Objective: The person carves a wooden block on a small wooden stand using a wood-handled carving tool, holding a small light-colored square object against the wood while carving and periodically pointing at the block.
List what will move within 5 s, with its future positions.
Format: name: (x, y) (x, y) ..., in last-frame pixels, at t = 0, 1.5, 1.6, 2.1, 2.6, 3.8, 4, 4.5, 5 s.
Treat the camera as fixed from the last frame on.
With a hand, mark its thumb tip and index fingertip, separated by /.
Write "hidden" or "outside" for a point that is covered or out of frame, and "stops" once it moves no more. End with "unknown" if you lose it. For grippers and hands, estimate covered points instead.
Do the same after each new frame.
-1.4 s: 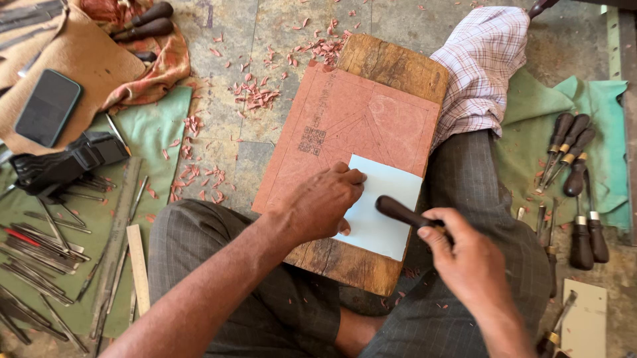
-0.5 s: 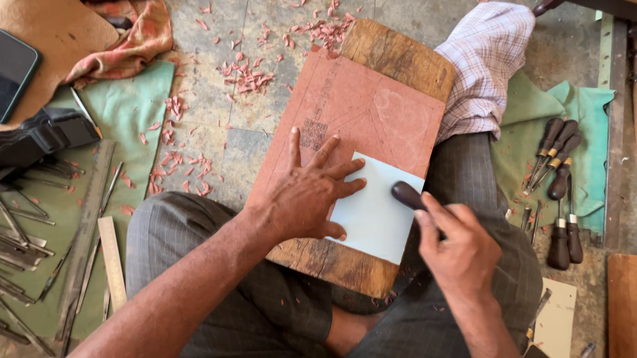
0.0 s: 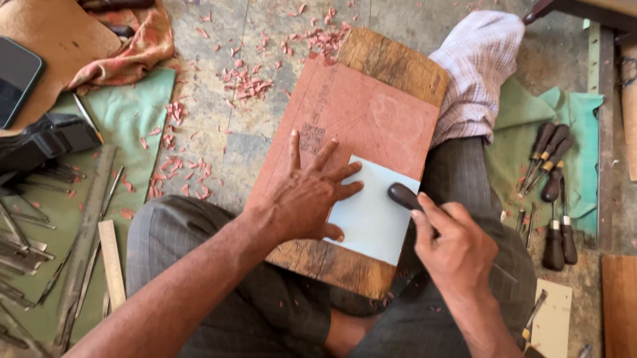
carving tool with dark wooden handle: (407, 198) (403, 208) (375, 229) (381, 233) (380, 233) (351, 247) (369, 226) (360, 227) (339, 241)
left hand: (338, 242)/(361, 183) (333, 240)/(359, 184) (336, 239)/(359, 180) (336, 195)/(334, 195) (341, 187)/(340, 190) (345, 190)/(341, 188) stops
right hand: (416, 212)/(422, 199) (420, 223)/(416, 207) (397, 240)/(389, 229) (396, 247)/(395, 228) (405, 246)/(395, 239) (373, 260)/(358, 241) (383, 244)/(374, 228) (380, 252)/(379, 246) (359, 260)/(350, 236)

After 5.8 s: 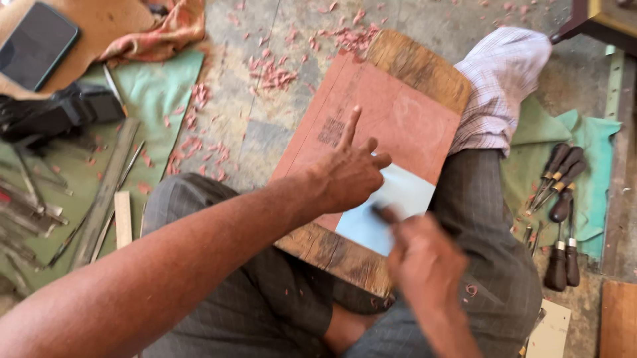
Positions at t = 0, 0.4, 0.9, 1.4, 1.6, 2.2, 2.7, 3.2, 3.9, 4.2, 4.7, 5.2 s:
carving tool with dark wooden handle: (385, 215) (353, 227) (379, 212) (382, 209) (377, 210) (382, 217) (380, 210) (354, 220) (367, 209) (379, 204) (372, 203) (378, 202)
left hand: (364, 183)/(355, 187) (367, 178)/(359, 183) (363, 181)/(354, 185) (367, 183)/(360, 184) (366, 187)/(362, 181) (364, 180)/(354, 188) (366, 181)/(358, 183) (364, 180)/(358, 183) (358, 186)/(352, 186) (347, 202)/(376, 180) (352, 226)/(398, 154) (338, 224)/(389, 154)
right hand: (400, 236)/(393, 226) (371, 243)/(359, 220) (395, 233)/(384, 217) (401, 239)/(382, 214) (391, 224)/(383, 201) (398, 234)/(391, 223) (399, 230)/(386, 204) (378, 235)/(360, 213) (393, 226)/(375, 212) (394, 216)/(386, 196) (393, 233)/(370, 204) (394, 214)/(378, 199)

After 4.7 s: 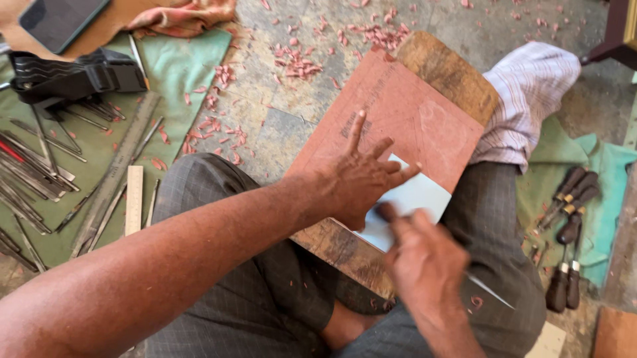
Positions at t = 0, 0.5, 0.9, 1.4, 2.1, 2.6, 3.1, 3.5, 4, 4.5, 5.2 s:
carving tool with dark wooden handle: (388, 213) (394, 213) (385, 214) (390, 210) (387, 211) (405, 202) (405, 203) (385, 206) (383, 208) (402, 207) (375, 213)
left hand: (365, 234)/(422, 168) (351, 230)/(412, 167) (355, 225)/(408, 165) (353, 227)/(410, 167) (353, 234)/(409, 167) (350, 234)/(404, 168) (352, 230)/(406, 168) (349, 236)/(403, 168) (353, 234)/(405, 172) (351, 237)/(403, 172) (364, 198)/(372, 195)
right hand: (406, 246)/(386, 214) (409, 227)/(395, 210) (398, 227)/(389, 207) (407, 227)/(399, 215) (401, 227)/(394, 208) (416, 218)/(414, 202) (416, 217)/(413, 203) (391, 216)/(393, 203) (392, 216)/(389, 202) (408, 215)/(409, 194) (390, 224)/(379, 200)

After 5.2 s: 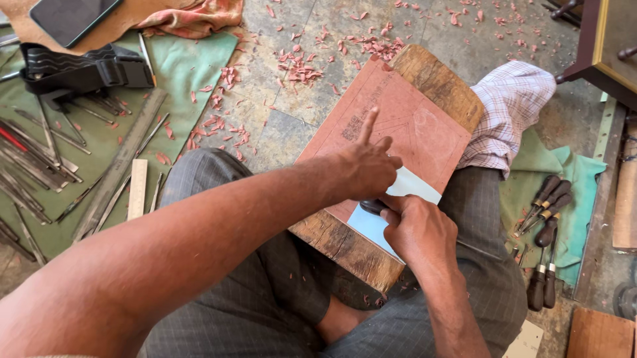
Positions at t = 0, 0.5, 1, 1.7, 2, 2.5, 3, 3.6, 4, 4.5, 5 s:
carving tool with dark wooden handle: (375, 207) (372, 222) (367, 206) (373, 213) (364, 206) (360, 204) (373, 221) (361, 218) (366, 215) (366, 215) (357, 217)
left hand: (364, 192)/(372, 190) (378, 176)/(372, 184) (369, 198)/(371, 188) (369, 179)/(368, 190) (373, 189)/(372, 193) (367, 188)/(373, 188) (366, 181)/(371, 192) (367, 181)/(371, 192) (372, 177)/(371, 190) (368, 176)/(367, 190) (361, 196)/(365, 190)
right hand: (390, 216)/(379, 195) (388, 229)/(375, 215) (378, 221)/(372, 195) (391, 224)/(377, 207) (384, 215)/(370, 200) (385, 220)/(368, 202) (386, 232)/(379, 215) (373, 231)/(370, 208) (376, 231)/(374, 207) (380, 233)/(372, 209) (369, 234)/(366, 210)

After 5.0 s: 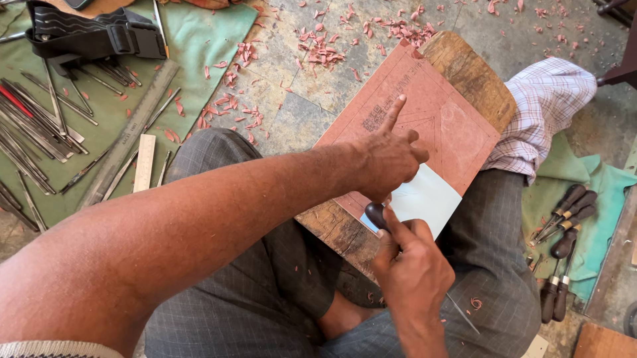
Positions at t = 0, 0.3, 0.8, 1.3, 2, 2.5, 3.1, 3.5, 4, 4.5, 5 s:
carving tool with dark wooden handle: (377, 216) (372, 216) (380, 214) (373, 212) (391, 218) (375, 210) (391, 218) (387, 217) (405, 215) (385, 224) (403, 222)
left hand: (382, 195)/(386, 188) (383, 198)/(387, 187) (379, 197)/(389, 187) (382, 195)/(387, 184) (381, 197)/(383, 184) (375, 186)/(375, 176) (356, 208)/(378, 181) (358, 207)/(379, 184) (359, 210)/(383, 183) (357, 211)/(381, 184) (360, 207)/(374, 183)
right hand: (388, 235)/(387, 210) (381, 233)/(383, 210) (385, 226)/(390, 209) (378, 225)/(384, 204) (400, 229)/(402, 209) (394, 215)/(376, 205) (418, 222)/(387, 220) (397, 227)/(391, 212) (430, 228)/(412, 210) (399, 239)/(395, 218) (413, 235)/(408, 218)

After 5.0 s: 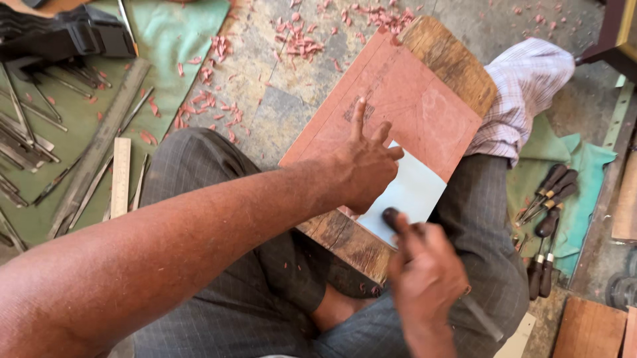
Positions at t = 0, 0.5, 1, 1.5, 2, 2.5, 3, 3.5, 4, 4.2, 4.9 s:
carving tool with dark wooden handle: (393, 220) (393, 222) (395, 221) (394, 221) (385, 205) (409, 204) (400, 206) (402, 229) (405, 218) (402, 225) (404, 224)
left hand: (348, 205)/(363, 180) (355, 209)/(373, 176) (355, 206)/(383, 170) (358, 208)/(379, 172) (358, 209)/(388, 167) (356, 202)/(374, 174) (361, 197)/(374, 176) (365, 192)/(383, 163) (361, 197)/(377, 171) (361, 198)/(383, 170) (361, 197)/(386, 170)
right hand: (404, 232)/(398, 215) (398, 239)/(400, 212) (398, 233)/(404, 215) (393, 228)/(401, 216) (391, 214)/(394, 199) (420, 210)/(413, 195) (413, 212)/(406, 196) (411, 237)/(408, 218) (420, 228)/(409, 215) (414, 235)/(409, 219) (420, 237)/(408, 218)

